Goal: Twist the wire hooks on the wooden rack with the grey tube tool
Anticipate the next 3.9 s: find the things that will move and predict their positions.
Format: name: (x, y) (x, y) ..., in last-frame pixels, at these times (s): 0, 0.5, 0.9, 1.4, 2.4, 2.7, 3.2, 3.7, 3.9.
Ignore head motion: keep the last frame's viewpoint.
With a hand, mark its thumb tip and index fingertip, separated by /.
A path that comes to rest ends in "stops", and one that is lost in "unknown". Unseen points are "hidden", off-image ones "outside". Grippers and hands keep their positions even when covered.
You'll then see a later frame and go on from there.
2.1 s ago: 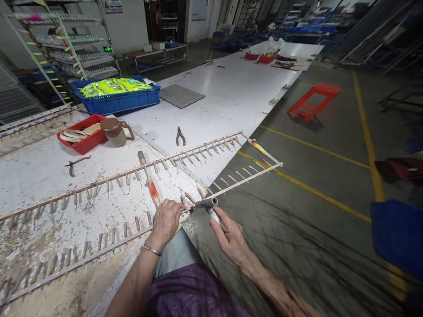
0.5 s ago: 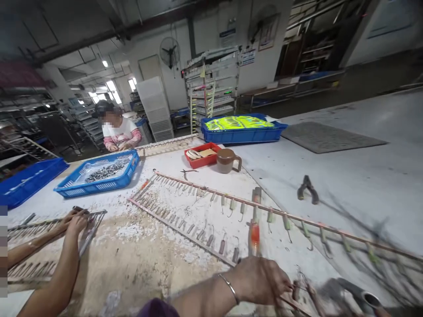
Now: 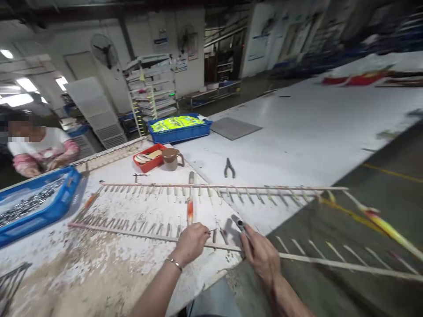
grey T-shaped tube tool: (240, 225) (248, 234) (240, 242) (232, 243) (222, 246) (236, 248) (225, 241) (228, 247) (224, 244)
left hand: (206, 234)/(210, 236) (208, 233)/(210, 236) (212, 235)/(214, 240) (209, 236)/(215, 244) stops
right hand: (243, 235)/(237, 223) (251, 248)/(249, 235) (247, 259)/(242, 244) (236, 260)/(228, 239) (233, 264)/(223, 241) (240, 262)/(230, 241) (236, 257)/(227, 239) (235, 261)/(225, 241) (233, 259)/(224, 240)

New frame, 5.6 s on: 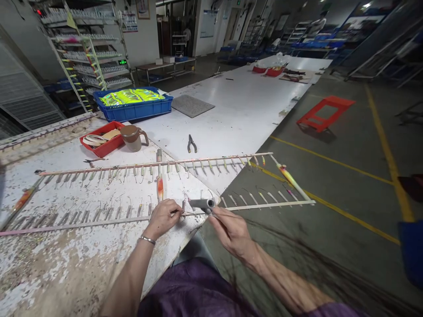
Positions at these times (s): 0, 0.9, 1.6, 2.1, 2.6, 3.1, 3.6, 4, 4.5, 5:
grey T-shaped tube tool: (206, 207) hidden (202, 206) (191, 213) (205, 204) (198, 213) (207, 212) (202, 216) (203, 215) (196, 213)

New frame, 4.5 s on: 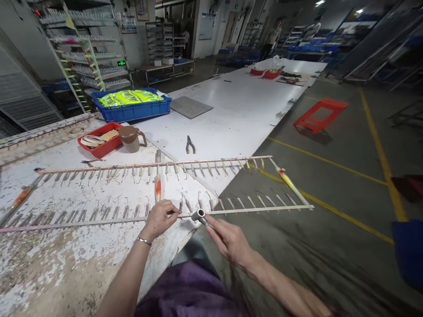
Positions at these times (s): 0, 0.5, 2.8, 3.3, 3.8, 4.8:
grey T-shaped tube tool: (200, 216) (193, 213) (204, 207) (197, 215) (215, 213) (215, 217)
left hand: (175, 212)/(178, 216) (175, 212)/(178, 216) (174, 210)/(177, 215) (174, 210)/(177, 213) (179, 204)/(176, 209) (182, 204)/(184, 208)
right hand: (209, 227)/(200, 213) (205, 218)/(197, 207) (210, 220)/(201, 207) (207, 221)/(198, 211) (221, 225)/(214, 213) (222, 229)/(213, 217)

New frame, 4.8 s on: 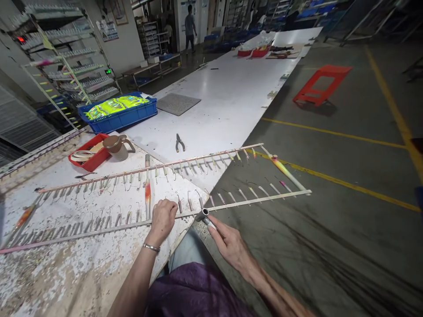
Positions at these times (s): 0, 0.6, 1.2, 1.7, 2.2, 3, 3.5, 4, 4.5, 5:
grey T-shaped tube tool: (205, 216) (208, 214) (200, 208) (200, 211) (185, 214) (189, 210) (185, 215) (193, 209) (195, 210) (191, 206)
left hand: (174, 207)/(177, 210) (174, 209)/(175, 209) (175, 206)/(177, 205) (178, 211)/(181, 215) (179, 214)/(183, 217) (177, 214)/(181, 218) stops
right hand: (212, 227)/(203, 216) (212, 227)/(208, 220) (207, 221)/(200, 210) (210, 225)/(202, 211) (200, 224)/(190, 212) (200, 224)/(189, 211) (200, 225)/(190, 213) (205, 224)/(195, 211) stops

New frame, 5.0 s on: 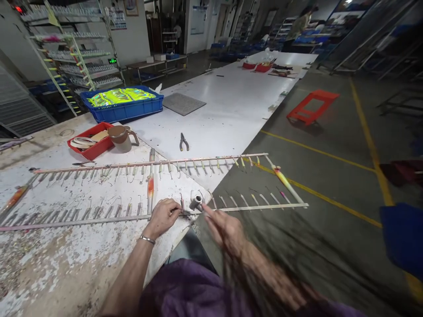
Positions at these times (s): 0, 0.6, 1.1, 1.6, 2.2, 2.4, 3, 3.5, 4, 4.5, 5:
grey T-shaped tube tool: (198, 203) (192, 209) (198, 206) (194, 206) (197, 208) (204, 209) (209, 204) (198, 216) (203, 209) (204, 206) (205, 205)
right hand: (208, 219)/(201, 205) (206, 222)/(197, 209) (206, 221)/(198, 207) (206, 219)/(197, 206) (212, 222)/(202, 208) (214, 222)/(204, 207) (219, 221)/(211, 206) (214, 226)/(204, 212) (215, 224)/(205, 210) (215, 218)/(207, 205) (215, 219)/(208, 205)

